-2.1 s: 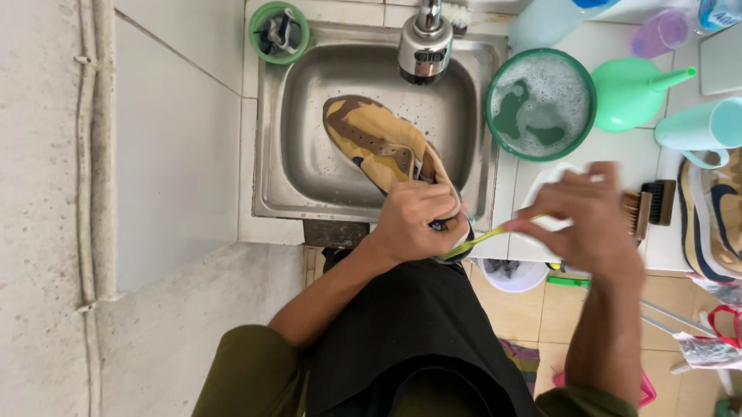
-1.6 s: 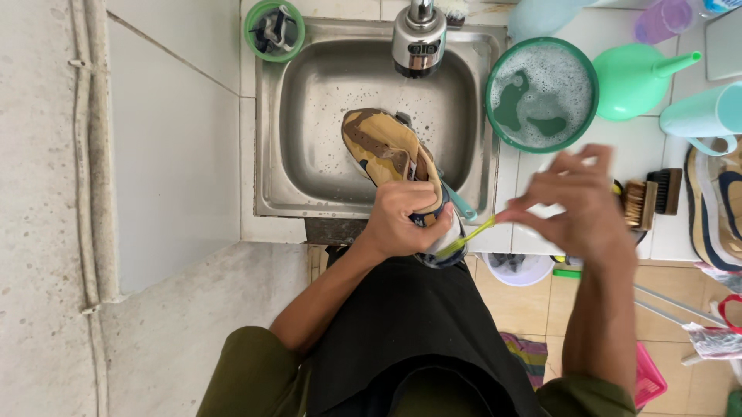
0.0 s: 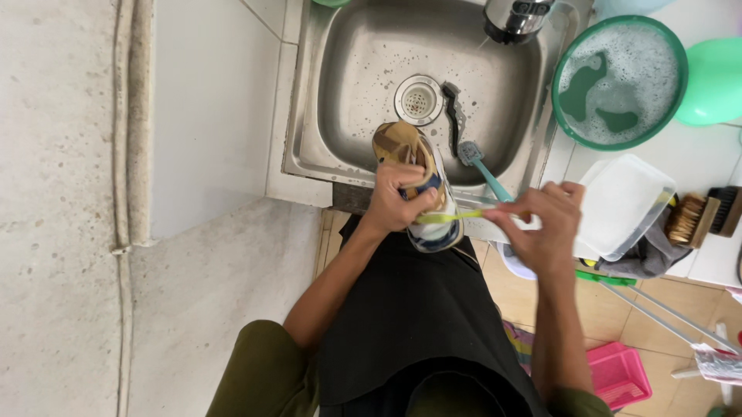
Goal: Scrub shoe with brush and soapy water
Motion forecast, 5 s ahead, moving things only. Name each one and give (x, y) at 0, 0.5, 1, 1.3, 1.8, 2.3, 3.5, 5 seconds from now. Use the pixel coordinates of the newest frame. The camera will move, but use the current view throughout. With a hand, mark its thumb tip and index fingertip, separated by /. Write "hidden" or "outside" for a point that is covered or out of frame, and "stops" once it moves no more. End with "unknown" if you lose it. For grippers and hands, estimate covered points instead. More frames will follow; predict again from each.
tan and navy sneaker: (417, 183) (419, 183) (426, 173) (408, 186) (395, 201) (391, 193) (385, 150) (403, 86)
yellow-green toothbrush: (458, 215) (460, 222) (447, 232) (444, 225) (453, 201) (421, 232) (457, 129) (457, 129)
left hand: (444, 196)/(414, 214) (402, 178)/(391, 194) (406, 161)/(379, 183) (385, 183)/(379, 183) (363, 224)/(349, 229) (347, 211)/(340, 207) (377, 140)/(366, 143) (433, 47)/(411, 83)
right hand: (481, 218)/(500, 218) (487, 230)/(504, 228) (476, 236)/(509, 252) (484, 226)/(514, 231) (471, 211)/(482, 216) (437, 231)/(452, 235) (477, 96)/(466, 87) (481, 66)/(465, 61)

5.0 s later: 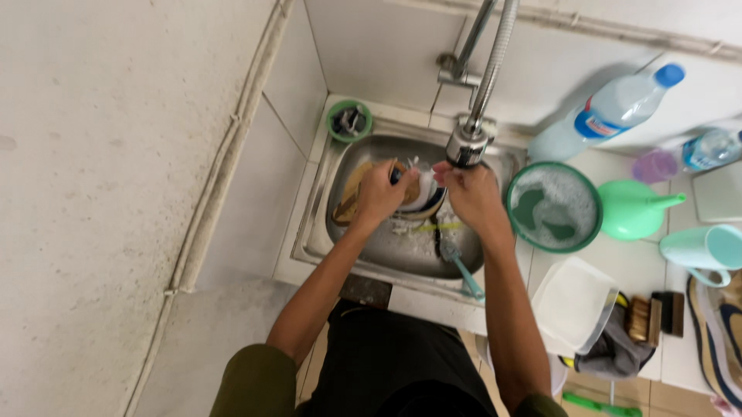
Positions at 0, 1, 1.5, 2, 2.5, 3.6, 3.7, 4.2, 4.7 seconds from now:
tan and navy sneaker: (394, 192) (397, 168) (400, 209) (375, 241) (377, 241) (357, 241) (359, 241) (359, 231) (364, 229)
teal scrub brush: (464, 270) (464, 270) (464, 270) (464, 270) (464, 270) (452, 247) (453, 243) (441, 257) (428, 246)
left hand: (415, 169)/(399, 191) (378, 129)/(382, 140) (406, 193)/(398, 197) (345, 245)/(333, 252) (380, 286)/(375, 267) (366, 266)/(350, 245) (367, 263)/(351, 243) (368, 249)/(351, 234) (373, 243)/(358, 230)
right hand: (447, 182)/(437, 178) (432, 197)/(422, 205) (453, 184)/(442, 191) (431, 208)/(417, 209) (398, 212)/(392, 218) (444, 269)/(453, 242) (436, 267)/(451, 244) (434, 203)/(427, 214) (448, 189)/(437, 208)

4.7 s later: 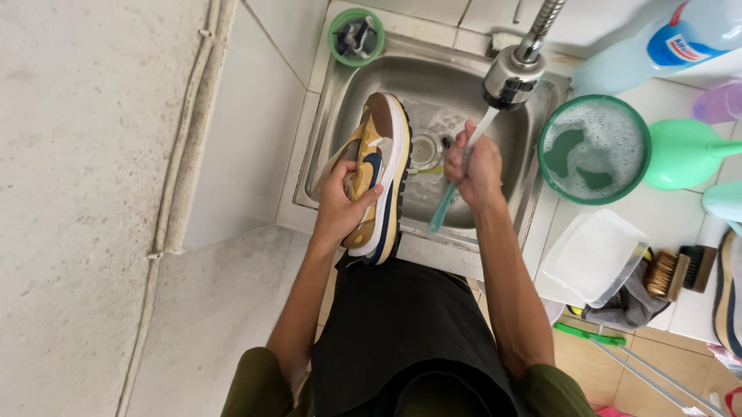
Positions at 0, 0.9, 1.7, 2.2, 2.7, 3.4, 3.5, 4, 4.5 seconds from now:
tan and navy sneaker: (374, 176) (374, 177) (373, 191) (378, 178) (392, 183) (420, 203) (418, 202) (411, 210) (414, 207)
teal scrub brush: (448, 197) (476, 195) (471, 145) (489, 116) (446, 170) (597, 191) (601, 191) (461, 233) (462, 234)
left hand: (384, 193)/(367, 177) (384, 190)/(364, 172) (380, 191)/(364, 174) (383, 180)/(368, 166) (398, 189)/(385, 166) (434, 209)/(419, 211) (432, 210)/(416, 203) (414, 227)/(407, 214) (413, 222)/(414, 208)
right hand: (474, 128)/(460, 150) (455, 149)/(465, 119) (468, 158)/(463, 154) (496, 39)/(492, 29) (430, 174)/(441, 161) (572, 166)/(584, 156) (583, 162)/(597, 150) (427, 243)/(430, 226) (424, 251)/(425, 234)

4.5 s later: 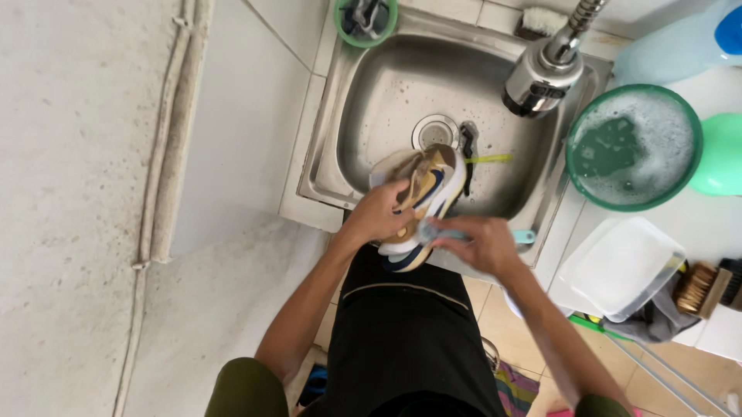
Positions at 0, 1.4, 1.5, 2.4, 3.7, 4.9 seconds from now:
tan and navy sneaker: (422, 205) (428, 207) (429, 205) (420, 218) (391, 198) (401, 191)
teal scrub brush: (473, 235) (471, 256) (504, 220) (520, 213) (492, 243) (515, 227)
left hand: (420, 221)/(422, 205) (426, 230)/(417, 224) (427, 235)/(419, 228) (421, 255)/(412, 254) (433, 199)/(430, 189) (442, 183)/(444, 158)
right hand: (430, 252)/(433, 233) (430, 278)/(428, 260) (462, 221)/(466, 211) (474, 213)/(478, 200) (479, 245)/(506, 211) (471, 216)/(489, 203)

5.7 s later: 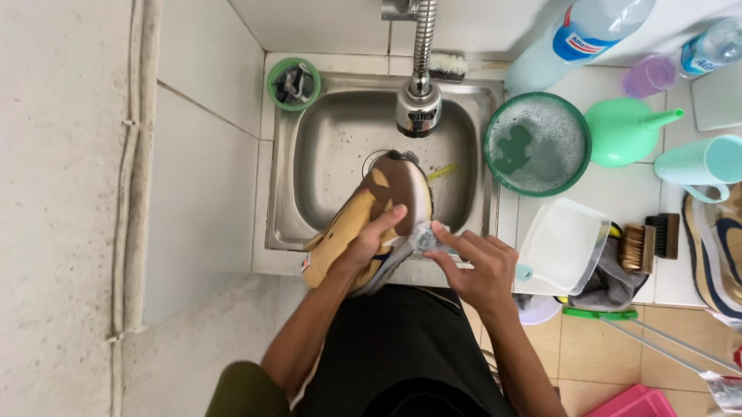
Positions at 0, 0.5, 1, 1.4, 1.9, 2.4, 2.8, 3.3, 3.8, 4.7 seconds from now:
tan and navy sneaker: (373, 222) (370, 231) (368, 213) (367, 212) (371, 238) (379, 256) (373, 268) (370, 262) (369, 260) (376, 263)
teal scrub brush: (470, 254) (513, 197) (554, 193) (487, 241) (466, 268) (460, 272) (422, 292) (441, 264) (450, 253) (458, 245)
left hand: (406, 207)/(409, 194) (424, 278)/(405, 243) (410, 236)/(392, 214) (424, 201)/(399, 212) (417, 248)/(412, 254) (400, 296)/(400, 283) (374, 312)/(370, 293) (375, 310)/(376, 283) (384, 303)/(384, 276) (381, 303)/(385, 276)
right hand: (428, 252)/(435, 235) (496, 189)/(501, 175) (538, 172)/(551, 159) (439, 250)/(442, 236) (425, 287)/(419, 275) (414, 299)/(413, 281) (388, 330)/(382, 311) (396, 281)/(393, 268) (411, 243)/(410, 232) (417, 250)/(420, 240)

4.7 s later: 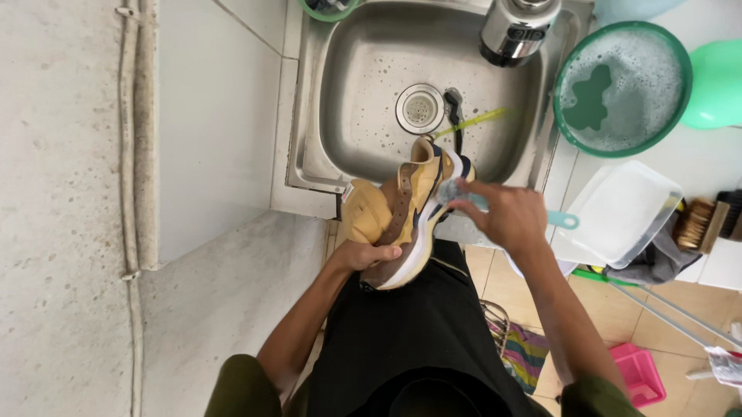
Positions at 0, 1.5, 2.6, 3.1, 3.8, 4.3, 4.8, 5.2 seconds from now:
tan and navy sneaker: (406, 214) (423, 177) (432, 133) (399, 155) (399, 191) (399, 187) (414, 183) (423, 168)
teal scrub brush: (506, 206) (456, 200) (602, 159) (523, 179) (504, 203) (521, 164) (535, 184) (576, 185)
left hand: (407, 257)/(414, 229) (428, 249)/(428, 233) (471, 149)/(433, 172) (480, 112)/(451, 94) (429, 123)/(421, 125) (490, 173)/(466, 158) (494, 181)/(470, 155) (471, 160)/(464, 150)
right hand: (457, 207)/(460, 196) (490, 162)/(447, 154) (579, 136)/(594, 121) (483, 148)/(504, 133) (458, 187)/(478, 176) (485, 137)/(503, 121) (506, 161)/(521, 139) (531, 166)/(558, 150)

